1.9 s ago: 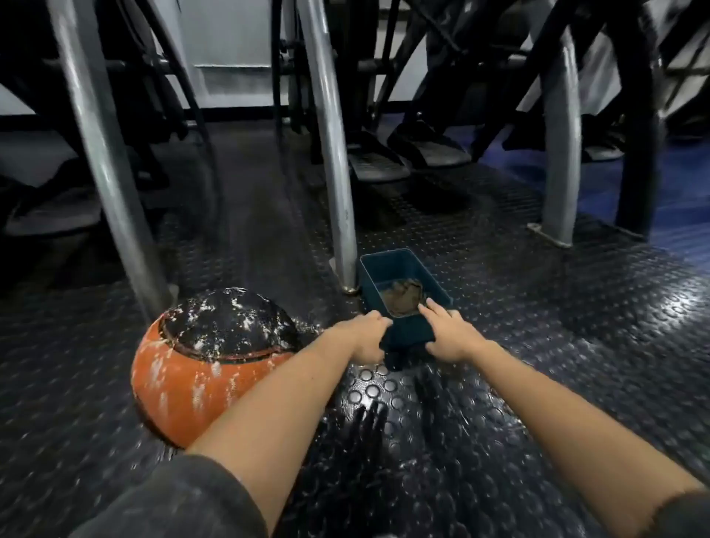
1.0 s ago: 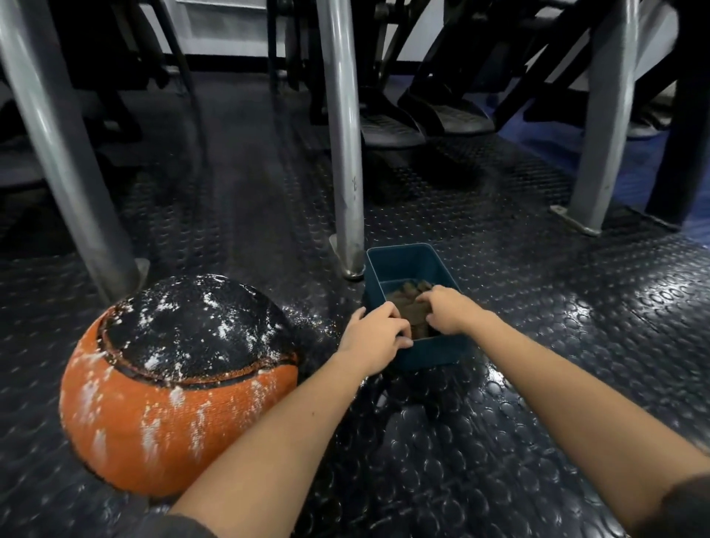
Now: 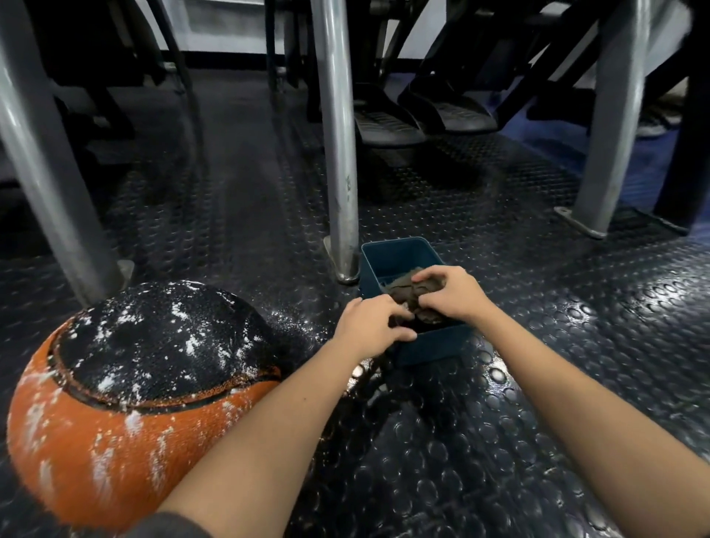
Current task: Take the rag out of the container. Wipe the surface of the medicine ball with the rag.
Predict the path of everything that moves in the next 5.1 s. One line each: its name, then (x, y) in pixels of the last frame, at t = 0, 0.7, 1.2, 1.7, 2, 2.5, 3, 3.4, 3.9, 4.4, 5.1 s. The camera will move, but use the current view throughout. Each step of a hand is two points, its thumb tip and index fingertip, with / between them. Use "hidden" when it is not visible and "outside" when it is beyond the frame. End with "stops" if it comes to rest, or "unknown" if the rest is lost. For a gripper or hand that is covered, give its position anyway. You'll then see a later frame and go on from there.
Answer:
dark olive rag: (415, 296) (308, 307) (104, 332) (148, 449) (249, 286) (161, 262) (178, 348) (206, 370) (139, 351) (92, 385) (102, 383)
orange and black medicine ball: (144, 399) (144, 399) (144, 399) (144, 399) (144, 399) (146, 409) (149, 407) (130, 410) (135, 408) (143, 403) (149, 401)
left hand: (417, 328)/(414, 312) (314, 265)/(293, 240) (129, 309)/(127, 257) (183, 374)/(189, 336) (155, 285)/(180, 265) (138, 366)/(111, 281) (159, 354)/(138, 259) (104, 413)/(116, 298) (136, 403)/(127, 293) (160, 403)/(141, 289) (164, 417)/(148, 299)
right hand: (421, 297)/(411, 279) (327, 315)/(315, 281) (195, 317)/(202, 195) (220, 424)/(211, 292) (272, 273)/(293, 237) (188, 232)/(212, 209) (241, 308)/(200, 249) (247, 254)/(253, 273) (240, 315)/(214, 268) (191, 331)/(194, 318) (211, 347)/(171, 326)

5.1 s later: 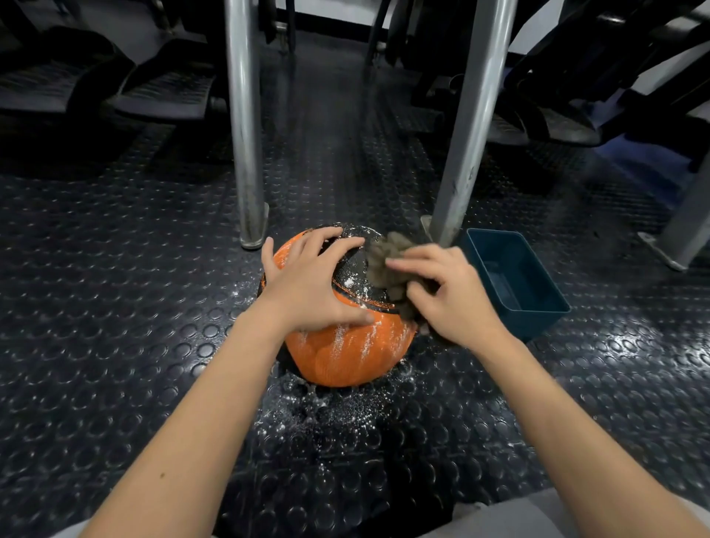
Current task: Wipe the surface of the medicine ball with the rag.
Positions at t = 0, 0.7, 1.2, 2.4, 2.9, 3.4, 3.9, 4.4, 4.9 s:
dark olive rag: (399, 275) (393, 286) (416, 278) (422, 281) (425, 259) (402, 274) (423, 263) (400, 272) (427, 280)
right hand: (411, 276)/(386, 255) (401, 289)/(379, 267) (424, 283)/(404, 271) (428, 278)/(413, 272) (441, 250)/(419, 231) (421, 263)/(393, 248) (447, 251)/(421, 232) (419, 259)/(383, 238) (448, 281)/(409, 276)

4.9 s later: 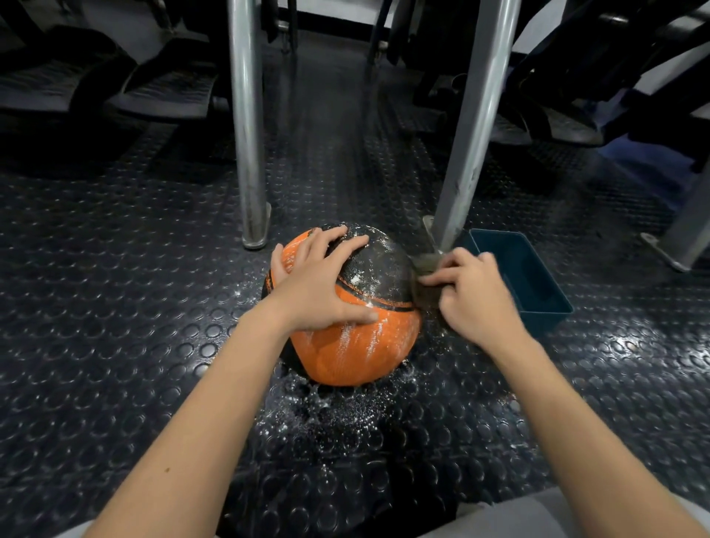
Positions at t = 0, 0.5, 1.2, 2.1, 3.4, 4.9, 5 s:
dark olive rag: (430, 282) (437, 276) (435, 280) (399, 259) (415, 267) (421, 272) (437, 268)
left hand: (383, 315)/(372, 233) (382, 314)/(370, 232) (383, 316)/(371, 232) (384, 316)/(370, 232) (386, 317)/(373, 234) (366, 320)/(358, 238) (366, 319)/(358, 237)
right hand: (451, 283)/(413, 277) (463, 278)/(428, 270) (452, 283)/(430, 266) (419, 260)/(388, 241) (439, 264)/(409, 239) (441, 281)/(413, 276) (461, 272)/(432, 254)

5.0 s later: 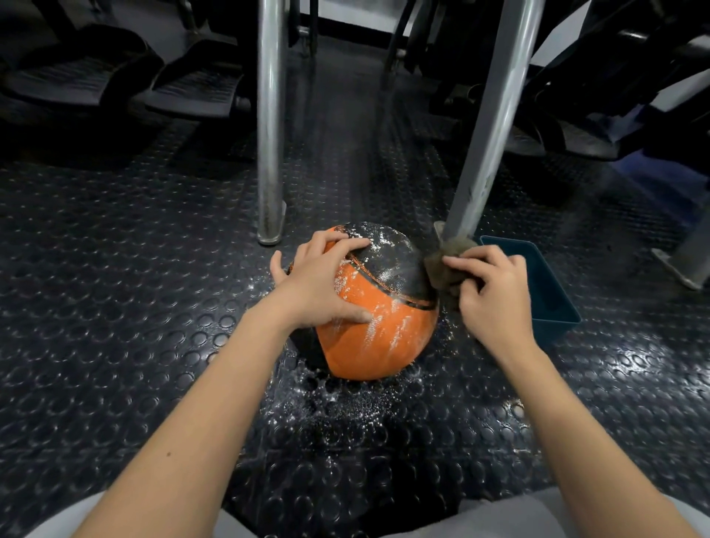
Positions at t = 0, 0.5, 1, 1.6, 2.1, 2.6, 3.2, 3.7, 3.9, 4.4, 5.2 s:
dark olive rag: (449, 270) (406, 259) (389, 277) (443, 265) (408, 275) (424, 264) (416, 253) (424, 255) (450, 283) (452, 271) (447, 264)
left hand: (379, 315)/(374, 236) (370, 313)/(364, 234) (382, 313)/(375, 236) (383, 309)/(377, 232) (386, 313)/(379, 234) (377, 315)/(373, 236) (380, 263)/(354, 225) (394, 297)/(355, 230) (396, 303)/(362, 233) (384, 286)/(341, 227) (379, 273)/(326, 226)
right hand: (472, 274)/(445, 256) (433, 277)/(405, 252) (414, 292)/(382, 277) (466, 273)/(437, 253) (421, 290)/(399, 273) (447, 277)/(417, 256) (439, 259)/(414, 232) (445, 261)/(417, 235) (471, 277)/(444, 260) (470, 267)/(450, 246) (470, 268)/(449, 240)

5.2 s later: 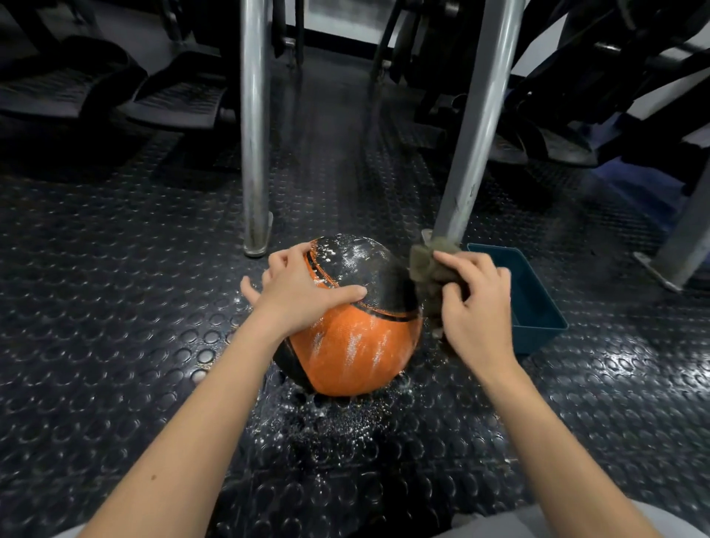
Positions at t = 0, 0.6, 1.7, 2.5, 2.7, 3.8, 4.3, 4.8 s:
dark olive rag: (433, 275) (402, 282) (399, 290) (420, 294) (416, 268) (433, 269) (403, 273) (383, 289)
left hand: (365, 285)/(311, 238) (368, 298)/(300, 245) (368, 325)/(331, 238) (374, 326)/(335, 236) (370, 325)/(330, 238) (380, 324)/(337, 236) stops
right hand: (455, 279)/(435, 251) (421, 274)/(399, 249) (425, 291)/(396, 268) (438, 292)/(416, 268) (439, 270)/(418, 239) (453, 272)/(437, 246) (429, 279)/(401, 257) (406, 297)/(380, 278)

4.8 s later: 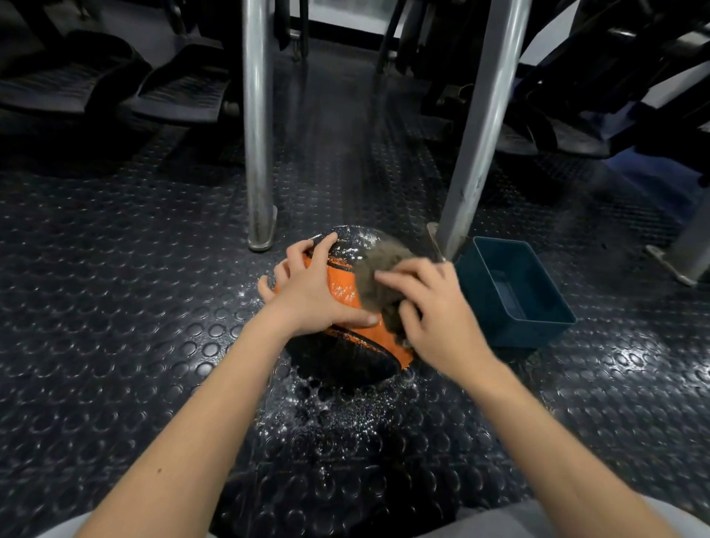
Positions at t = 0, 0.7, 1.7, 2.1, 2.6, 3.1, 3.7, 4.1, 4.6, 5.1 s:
dark olive rag: (386, 283) (410, 265) (428, 282) (430, 282) (439, 274) (394, 267) (425, 285) (432, 287) (433, 258) (411, 282)
left hand: (382, 317)/(338, 229) (389, 303)/(358, 238) (378, 296)/(350, 234) (378, 293)/(348, 235) (376, 291)/(344, 233) (367, 286)/(333, 232) (367, 284)/(333, 232) (372, 289)/(339, 234) (384, 298)/(351, 239) (384, 309)/(355, 249)
right hand: (409, 291)/(383, 272) (436, 267)/(408, 241) (449, 291)/(420, 274) (451, 289)/(426, 273) (461, 276)/(439, 253) (414, 291)/(390, 266) (441, 294)/(422, 275) (450, 291)/(428, 278) (449, 269)/(428, 247) (426, 278)/(402, 260)

